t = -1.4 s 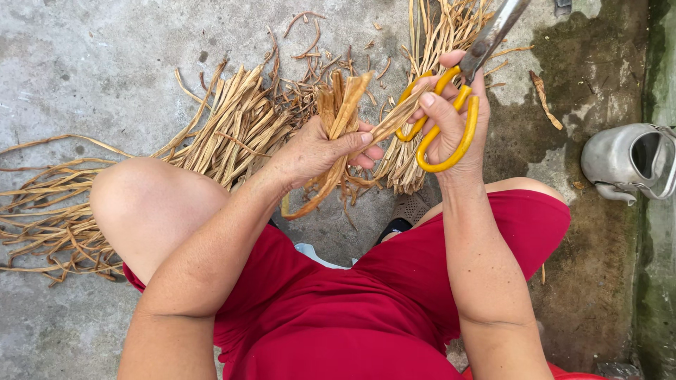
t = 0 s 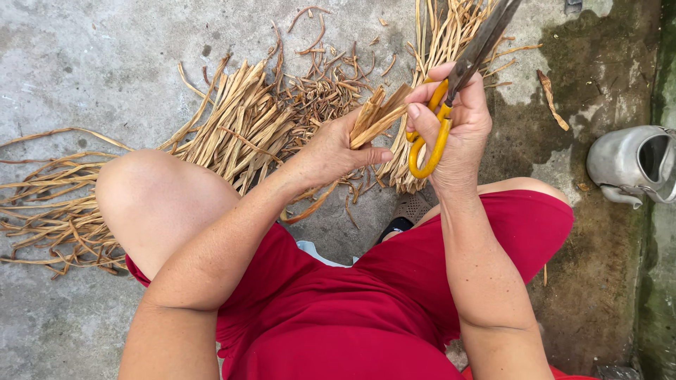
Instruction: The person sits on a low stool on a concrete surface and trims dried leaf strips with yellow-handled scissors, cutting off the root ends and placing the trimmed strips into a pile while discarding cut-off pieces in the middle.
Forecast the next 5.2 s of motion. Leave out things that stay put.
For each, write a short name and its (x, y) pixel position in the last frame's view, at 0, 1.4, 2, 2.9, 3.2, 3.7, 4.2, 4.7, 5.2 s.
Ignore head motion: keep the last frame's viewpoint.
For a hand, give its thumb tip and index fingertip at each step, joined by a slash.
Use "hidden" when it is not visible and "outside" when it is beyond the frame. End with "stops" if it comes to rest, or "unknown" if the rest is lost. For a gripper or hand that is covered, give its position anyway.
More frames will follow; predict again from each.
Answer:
yellow-handled scissors: (450, 95) (383, 135) (429, 106) (396, 129) (360, 116) (431, 87) (387, 173) (332, 202) (416, 115)
bunch of dried leaf strips: (359, 132) (308, 101) (314, 111) (323, 114) (321, 89) (400, 98) (366, 128) (295, 121) (250, 133)
left hand: (391, 155)/(386, 117) (325, 104)/(312, 76) (346, 112)/(323, 98) (361, 121)/(353, 100) (351, 67)/(350, 84) (325, 61)/(342, 90) (331, 75)/(359, 82) outside (215, 19)/(248, 23)
right hand: (409, 104)/(434, 74) (356, 161)/(382, 112) (388, 128)/(412, 89) (374, 150)/(383, 105) (336, 153)/(351, 95) (391, 89)/(408, 67) (358, 148)/(363, 138) (331, 208)/(315, 183) (390, 138)/(402, 103)

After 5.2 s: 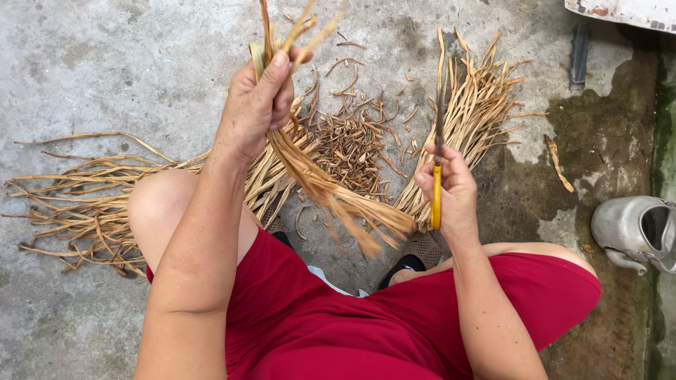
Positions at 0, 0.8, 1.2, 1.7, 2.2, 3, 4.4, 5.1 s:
yellow-handled scissors: (437, 158) (406, 174) (427, 163) (390, 175) (346, 193) (337, 201) (378, 163) (401, 164)
bunch of dried leaf strips: (290, 153) (305, 148) (297, 141) (247, 132) (248, 141) (243, 144) (188, 157) (164, 135)
left hand: (284, 55)/(307, 62) (344, 142)/(357, 144) (329, 134)/(346, 137) (230, 112)/(274, 127) (231, 123)/(278, 138) (218, 119)/(269, 135) (137, 143)/(192, 160) (109, 93)/(163, 103)
right hand: (412, 176)/(426, 147) (385, 195)/(391, 162) (410, 169)/(410, 159) (381, 182)/(374, 174) (352, 201)/(328, 196) (340, 200)/(323, 207) (366, 160)/(364, 161) (401, 160)/(384, 161)

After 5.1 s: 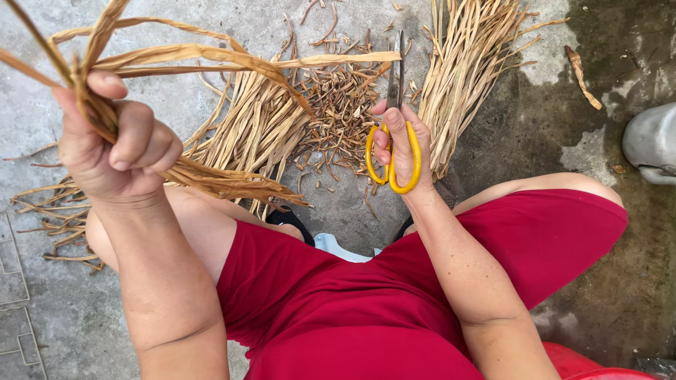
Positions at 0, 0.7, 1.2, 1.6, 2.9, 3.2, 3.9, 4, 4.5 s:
yellow-handled scissors: (394, 114) (353, 149) (337, 157) (347, 143) (476, 70) (525, 77) outside outside outside
bunch of dried leaf strips: (127, 132) (130, 145) (142, 144) (248, 121) (399, 107) (348, 42) (467, 70) (460, 78) (444, 99)
left hand: (52, 96)/(112, 97) outside (60, 90)/(82, 61) (194, 52)/(242, 47) (401, 128)/(415, 121) (358, 16)/(371, 25) (504, 38)/(487, 51) (485, 76)/(461, 75) (438, 136)/(427, 116)
right hand: (392, 110)/(376, 113) (338, 150)/(341, 153) (325, 169)/(320, 159) (328, 176)/(336, 130) (486, 27)/(475, 44) unknown

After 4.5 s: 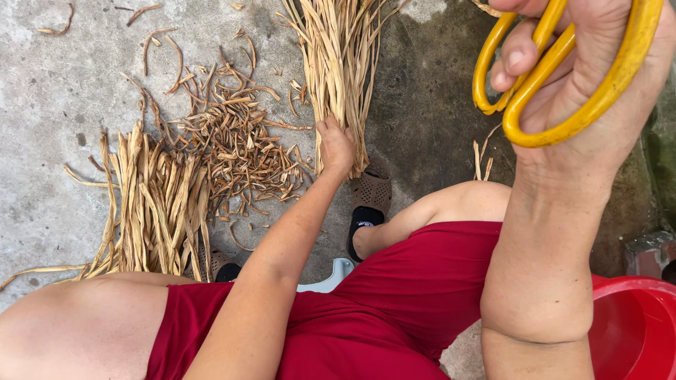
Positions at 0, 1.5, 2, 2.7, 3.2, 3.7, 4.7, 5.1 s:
yellow-handled scissors: (560, 47) (317, 128) (188, 102) (181, 133) (187, 184) (213, 179) (245, 213) (244, 197)
bunch of dried leaf strips: hidden hidden hidden (35, 215) (154, 190) (166, 185) (83, 179) (124, 177)
right hand: (584, 3)/(551, 24) (299, 146)/(301, 110) (178, 144)/(173, 87) (181, 164)/(165, 134) (194, 221)/(168, 193) (215, 212)/(191, 186) (238, 248)/(227, 210) (231, 234)/(229, 195)

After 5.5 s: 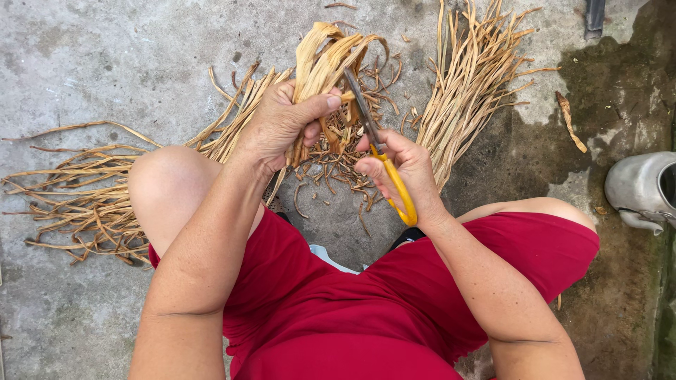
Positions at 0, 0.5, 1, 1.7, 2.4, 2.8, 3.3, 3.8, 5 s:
yellow-handled scissors: (379, 150) (412, 155) (617, 121) outside (659, 146) (589, 148) (572, 143) (575, 113) (521, 91)
bunch of dried leaf strips: (317, 79) (257, 53) (328, 38) (449, 121) hidden hidden hidden hidden hidden
bunch of dried leaf strips: hidden hidden hidden hidden hidden hidden hidden (235, 142) (240, 59)
left hand: (333, 97)/(331, 97) (281, 60)/(282, 55) outside (447, 160)/(430, 148) (427, 189)/(420, 161) (277, 113)/(275, 106) (261, 137)/(246, 118) (256, 132)/(247, 123) (257, 51)/(272, 52)
right hand: (359, 160)/(363, 148) (382, 170)/(396, 142) (644, 103)/(611, 89) outside outside/(658, 128) (633, 129)/(599, 122) (607, 119)/(582, 113) (592, 100)/(565, 98) (509, 90)/(506, 76)

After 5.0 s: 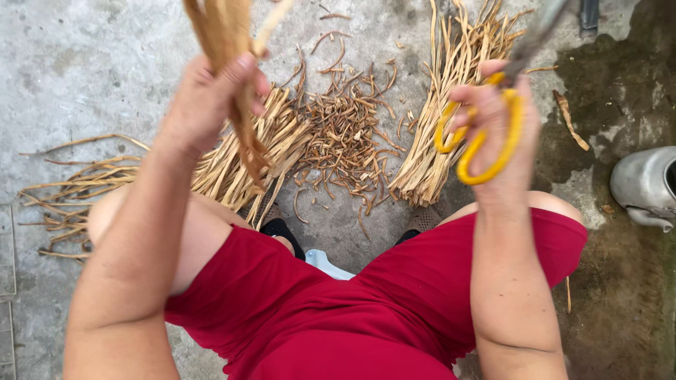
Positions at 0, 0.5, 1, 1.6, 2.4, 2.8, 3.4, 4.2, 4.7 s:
yellow-handled scissors: (503, 87) (435, 93) (396, 105) (404, 107) (413, 96) (425, 106) (432, 94) (381, 128) (376, 129)
bunch of dried leaf strips: (232, 69) (363, 119) (372, 124) (370, 112) (370, 132) (386, 119) (366, 123) (334, 114) (337, 114)
left hand: (247, 61)/(263, 62) (367, 132)/(382, 143) (379, 149)/(389, 142) (370, 119)/(379, 89) (375, 138)/(387, 152) (385, 146)/(378, 139) (374, 133)/(384, 126) (351, 119)/(350, 99) (352, 118)/(350, 99)
right hand: (490, 85)/(488, 73) (401, 107)/(422, 78) (366, 128)/(404, 67) (379, 120)/(409, 74) (387, 113)/(413, 67) (383, 127)/(425, 84) (396, 116)/(415, 82) (349, 147)/(374, 100) (346, 139)/(362, 115)

